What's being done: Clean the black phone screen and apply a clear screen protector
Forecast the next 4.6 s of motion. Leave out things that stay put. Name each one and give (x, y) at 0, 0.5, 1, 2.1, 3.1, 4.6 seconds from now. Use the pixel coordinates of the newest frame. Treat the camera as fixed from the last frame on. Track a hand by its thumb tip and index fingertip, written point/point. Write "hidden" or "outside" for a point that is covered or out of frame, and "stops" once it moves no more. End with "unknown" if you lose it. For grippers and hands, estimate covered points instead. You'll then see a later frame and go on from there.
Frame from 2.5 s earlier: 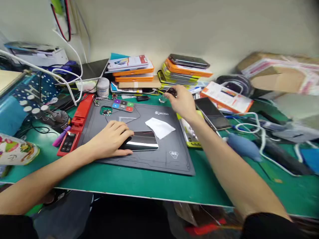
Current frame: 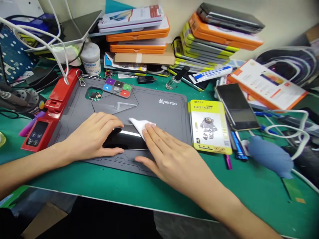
white cleaning wipe: (143, 127) (141, 125) (137, 123) (125, 125) (117, 132) (118, 133)
left hand: (122, 148)/(122, 128) (123, 148)/(123, 128) (124, 151)/(118, 133) (107, 155)/(98, 156) (113, 161)/(103, 158) (115, 158)/(104, 156)
right hand: (138, 153)/(144, 130) (131, 161)/(140, 131) (125, 159)/(133, 127) (120, 159)/(124, 132) (120, 161)/(109, 141) (119, 166)/(109, 146)

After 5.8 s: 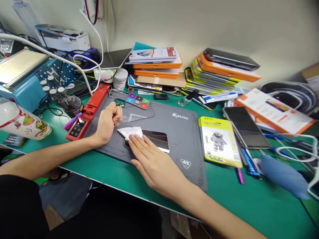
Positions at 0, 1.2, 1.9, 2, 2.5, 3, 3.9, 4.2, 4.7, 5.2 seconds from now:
white cleaning wipe: (131, 133) (126, 135) (161, 134) (165, 138) (162, 138) (156, 155) (147, 134) (147, 145) (141, 144) (128, 141)
left hand: (118, 96)/(111, 121) (122, 99)/(113, 122) (121, 102)/(112, 120) (120, 102)/(112, 120) (123, 102)/(113, 121) (124, 99)/(116, 125) (125, 98)/(117, 125) (126, 103)/(118, 126) (129, 98)/(119, 124) (127, 97)/(116, 121)
right hand: (131, 162)/(124, 140) (126, 161)/(121, 143) (172, 146)/(160, 140) (173, 146)/(160, 139) (163, 143)/(157, 131) (163, 184)/(159, 150) (148, 154)/(149, 128) (145, 171)/(147, 141) (135, 171)/(142, 138) (115, 170)/(128, 137)

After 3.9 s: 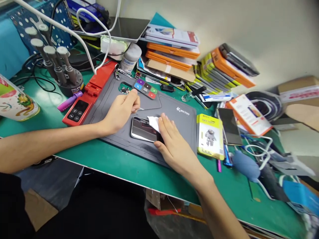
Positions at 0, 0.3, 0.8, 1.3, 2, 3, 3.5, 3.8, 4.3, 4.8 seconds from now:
white cleaning wipe: (155, 123) (155, 135) (150, 134) (135, 130) (136, 119) (163, 123) (178, 143) (177, 141) (173, 134) (166, 122)
left hand: (146, 77)/(130, 110) (142, 85)/(132, 111) (150, 78)/(132, 110) (153, 75)/(127, 105) (151, 75)/(127, 104) (152, 71)/(127, 103) (141, 83)/(129, 109) (138, 86)/(127, 108) (134, 86)/(126, 107) (135, 88)/(126, 107)
right hand: (153, 144)/(159, 117) (149, 160)/(156, 131) (140, 160)/(152, 127) (121, 160)/(134, 125) (126, 142)/(136, 115) (158, 139)/(163, 115) (186, 143)/(170, 133) (175, 134)/(178, 134) (172, 143)/(171, 136) (166, 138)/(163, 123)

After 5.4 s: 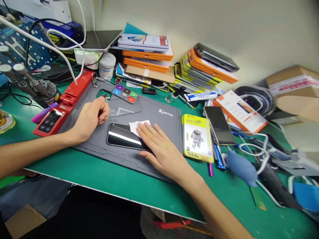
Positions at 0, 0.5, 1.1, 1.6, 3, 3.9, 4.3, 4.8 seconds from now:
white cleaning wipe: (139, 127) (134, 140) (133, 135) (131, 135) (109, 140) (152, 142) (158, 137) (158, 134)
left hand: (108, 98)/(98, 120) (108, 100)/(100, 122) (111, 99)/(101, 122) (110, 100)/(96, 122) (109, 97)/(96, 122) (105, 91)/(112, 102) (113, 110)/(119, 88) (113, 116)/(115, 92)
right hand: (140, 152)/(136, 129) (135, 172)/(129, 141) (135, 160)/(129, 136) (129, 162)/(126, 134) (102, 179)/(105, 141) (154, 149)/(151, 148) (176, 125)/(167, 119) (166, 133)/(158, 129)

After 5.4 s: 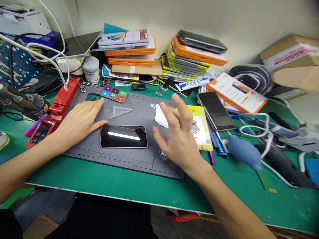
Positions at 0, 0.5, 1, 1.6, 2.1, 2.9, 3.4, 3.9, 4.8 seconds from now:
clear screen protector: (115, 110) (126, 109) (137, 125) (138, 125) (136, 123) (128, 128) (126, 128) (136, 126) (125, 111)
left hand: (106, 121)/(103, 100) (107, 122)/(113, 94) (113, 133)/(125, 122) (114, 133)/(129, 122) (120, 140)/(124, 109) (109, 129)/(129, 127) (117, 143)/(121, 109) (118, 138)/(129, 123) (104, 112)/(107, 95)
right hand: (157, 128)/(161, 102) (157, 123)/(155, 104) (170, 127)/(155, 121) (167, 125)/(158, 125) (164, 122)/(160, 122) (169, 128)/(148, 122) (157, 130)/(150, 119) (161, 131)/(152, 110) (145, 119)/(141, 120)

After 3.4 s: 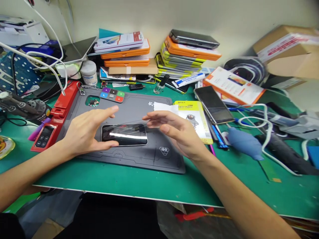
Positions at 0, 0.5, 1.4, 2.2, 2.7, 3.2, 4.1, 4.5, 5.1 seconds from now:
clear screen protector: (125, 126) (134, 123) (123, 111) (130, 110) (127, 130) (125, 134) stops
left hand: (117, 141)/(119, 109) (118, 137)/(128, 122) (103, 113)/(106, 97) (115, 127)/(113, 103) (119, 140)/(120, 108) (119, 143)/(122, 111) (105, 134)/(108, 128) (107, 134)/(107, 127) (108, 134)/(107, 128)
right hand: (155, 126)/(148, 116) (158, 126)/(149, 108) (144, 117)/(140, 118) (163, 111)/(158, 107) (140, 145)/(138, 112) (140, 144)/(137, 115) (139, 145)/(136, 117) stops

